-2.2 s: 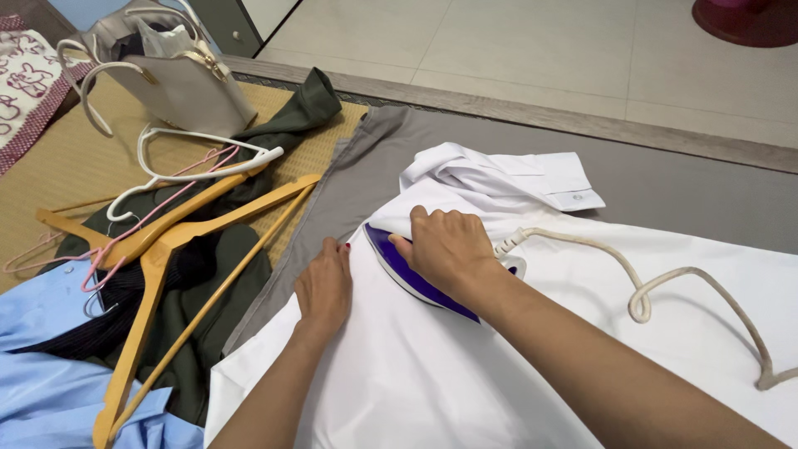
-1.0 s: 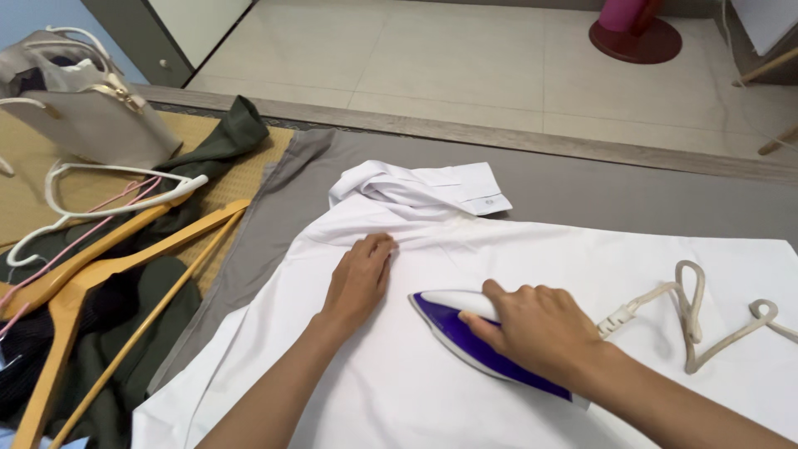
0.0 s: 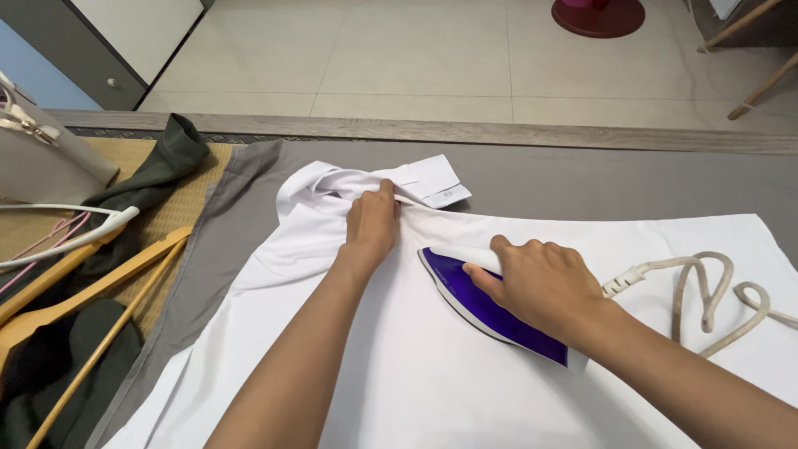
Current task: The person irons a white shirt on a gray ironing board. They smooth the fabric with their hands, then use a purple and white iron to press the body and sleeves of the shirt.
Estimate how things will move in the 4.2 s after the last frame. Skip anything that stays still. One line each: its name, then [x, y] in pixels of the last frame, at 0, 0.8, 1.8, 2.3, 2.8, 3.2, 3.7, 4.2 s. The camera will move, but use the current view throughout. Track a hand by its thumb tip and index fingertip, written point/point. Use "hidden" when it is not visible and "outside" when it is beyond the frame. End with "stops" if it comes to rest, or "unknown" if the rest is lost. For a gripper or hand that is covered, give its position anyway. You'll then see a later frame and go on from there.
purple and white iron: [499, 303] [493, 274] [473, 281] [427, 283] [394, 287] [452, 278] [499, 273] [451, 277]
white shirt: [455, 343] [445, 343] [442, 349] [438, 344] [433, 350] stops
left hand: [391, 204]/[385, 197] [323, 243]/[274, 225] [268, 257]/[255, 259] [244, 246]/[241, 263] [231, 267]/[226, 280] stops
right hand: [469, 270]/[509, 262] [457, 235]/[494, 239] [432, 256]/[469, 245] [384, 265]/[424, 249] [351, 270]/[396, 253] [413, 249]/[455, 236] [460, 239]/[502, 250] [408, 257]/[453, 252]

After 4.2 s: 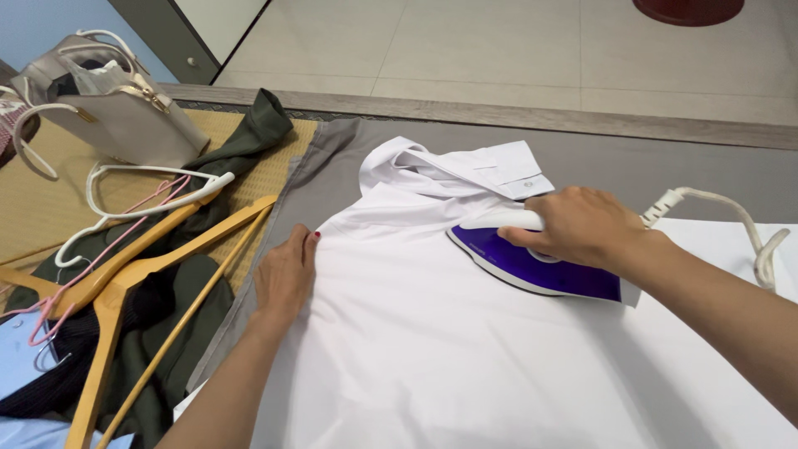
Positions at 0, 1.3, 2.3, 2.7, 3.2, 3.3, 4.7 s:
purple and white iron: [542, 258] [502, 245] [478, 247] [500, 242] [558, 232] [560, 231] [424, 247]
left hand: [316, 236]/[306, 246] [335, 231]/[329, 242] [337, 228]/[340, 241] [332, 227]/[338, 241] [329, 226]/[333, 238] stops
right hand: [501, 234]/[543, 235] [464, 235]/[510, 222] [443, 238]/[496, 225] [463, 232]/[516, 222] [517, 218]/[573, 218] [519, 217]/[575, 225] [379, 236]/[433, 224]

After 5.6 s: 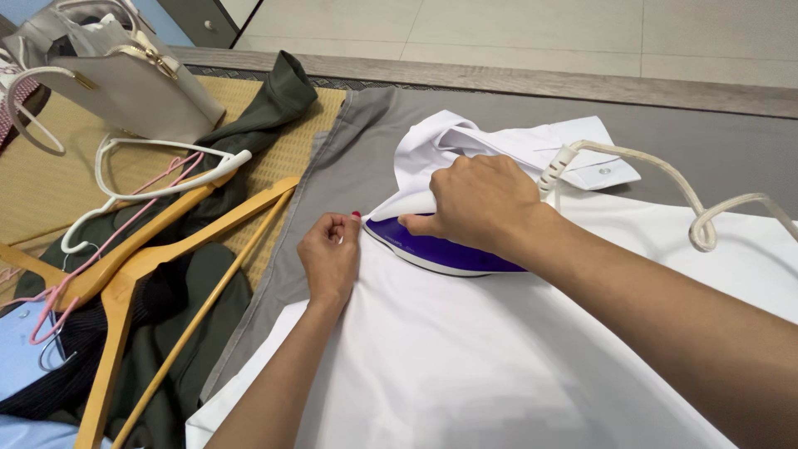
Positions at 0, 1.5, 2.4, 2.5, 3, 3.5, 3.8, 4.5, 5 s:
purple and white iron: [454, 239] [559, 244] [499, 251] [513, 247] [608, 237] [674, 273] [707, 315] [733, 318] [761, 426]
left hand: [356, 216]/[354, 229] [351, 217]/[348, 233] [348, 218]/[347, 232] [348, 217]/[345, 232] [351, 219]/[342, 221] [478, 256]/[475, 227] [497, 265]/[496, 239] [396, 295]/[397, 269] [529, 365]/[533, 325]
right hand: [406, 226]/[465, 212] [514, 230]/[582, 224] [451, 238]/[513, 225] [467, 235]/[527, 221] [558, 210]/[632, 226] [628, 220]/[696, 258] [658, 255]/[729, 300] [677, 265]/[755, 303] [710, 413]/outside

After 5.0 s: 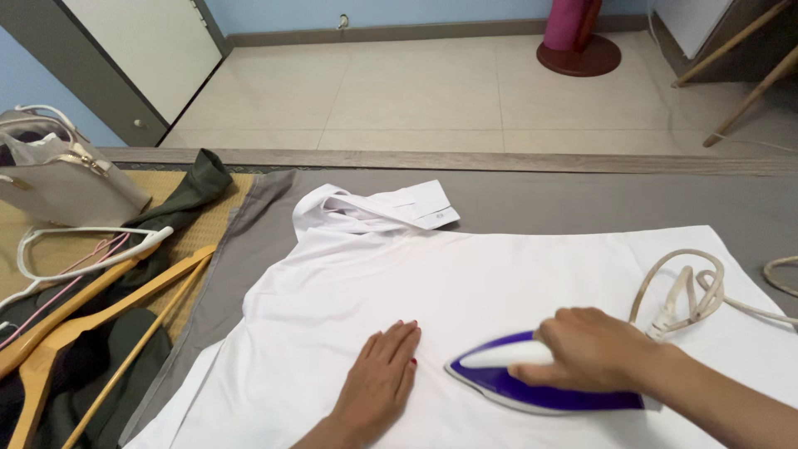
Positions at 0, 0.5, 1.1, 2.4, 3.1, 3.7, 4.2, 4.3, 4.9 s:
purple and white iron: [549, 374] [593, 356] [577, 287] [548, 254] [580, 284] [580, 322] [673, 366] [698, 371] [665, 385]
left hand: [411, 364]/[414, 332] [456, 344]/[454, 309] [462, 292]/[453, 264] [389, 249]/[399, 230] [394, 254]/[396, 236] [413, 278]/[412, 256] [436, 298]/[438, 271] [442, 308]/[444, 282] [503, 356]/[494, 325]
right hand: [515, 370]/[573, 364] [555, 331]/[606, 342] [540, 259]/[593, 280] [515, 234]/[568, 248] [547, 265]/[590, 278] [536, 303]/[594, 317] [636, 352]/[704, 360] [666, 358]/[739, 367] [628, 382]/[704, 379]

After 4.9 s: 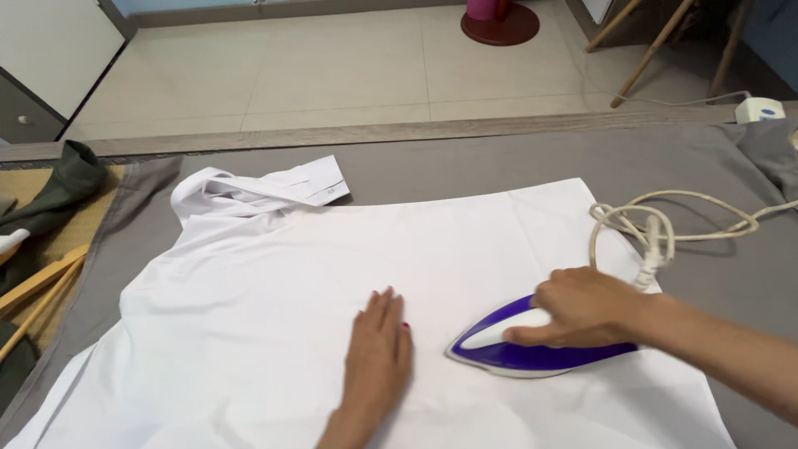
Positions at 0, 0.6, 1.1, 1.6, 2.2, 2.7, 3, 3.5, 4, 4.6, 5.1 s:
purple and white iron: [545, 338] [622, 337] [682, 344] [653, 318] [591, 279] [585, 249] [597, 286] [613, 328] [588, 263] [591, 278] [617, 314]
left hand: [403, 328]/[396, 299] [467, 359]/[461, 326] [474, 360]/[471, 329] [463, 351]/[459, 320] [458, 346]/[453, 313] [455, 345]/[451, 311] [457, 345]/[453, 311] [488, 295]/[484, 269] [483, 240]/[478, 214] [478, 236]/[473, 212] [473, 234]/[471, 213]
right hand: [511, 339]/[579, 328] [599, 335]/[665, 331] [659, 342]/[710, 337] [625, 309]/[691, 316] [552, 264]/[607, 265] [541, 219]/[597, 240] [556, 255]/[621, 276] [583, 289]/[609, 283] [561, 218]/[590, 210] [566, 230]/[591, 225] [589, 264]/[616, 268]

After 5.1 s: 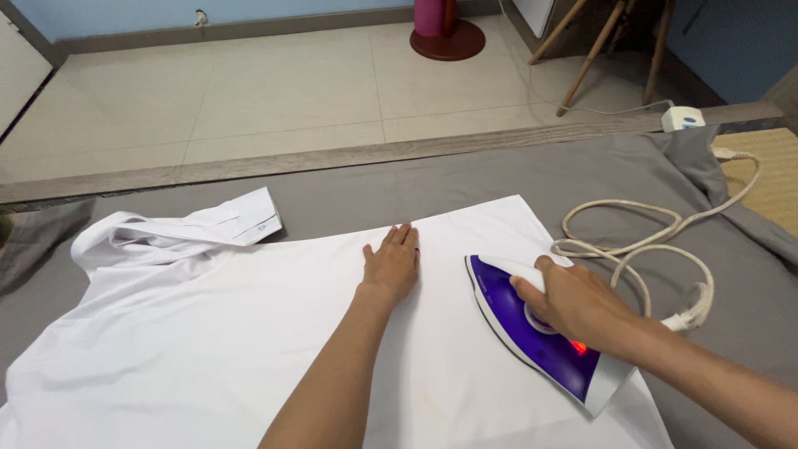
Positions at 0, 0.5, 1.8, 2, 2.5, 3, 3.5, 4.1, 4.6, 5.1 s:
purple and white iron: [546, 327] [507, 266] [568, 273] [590, 321] [593, 311] [569, 253] [572, 341] [529, 330] [483, 266] [500, 331]
left hand: [413, 253]/[411, 231] [408, 256]/[413, 227] [410, 256]/[410, 230] [406, 257]/[408, 230] [406, 257]/[407, 228] [410, 257]/[409, 228] [401, 257]/[402, 231] [382, 261]/[381, 233] stops
right hand: [516, 279]/[544, 280] [476, 220]/[502, 211] [540, 224]/[569, 241] [559, 266]/[588, 265] [567, 257]/[597, 263] [543, 206]/[574, 228] [534, 309]/[572, 330] [493, 300]/[536, 308] [449, 229]/[494, 249] [460, 297]/[505, 311]

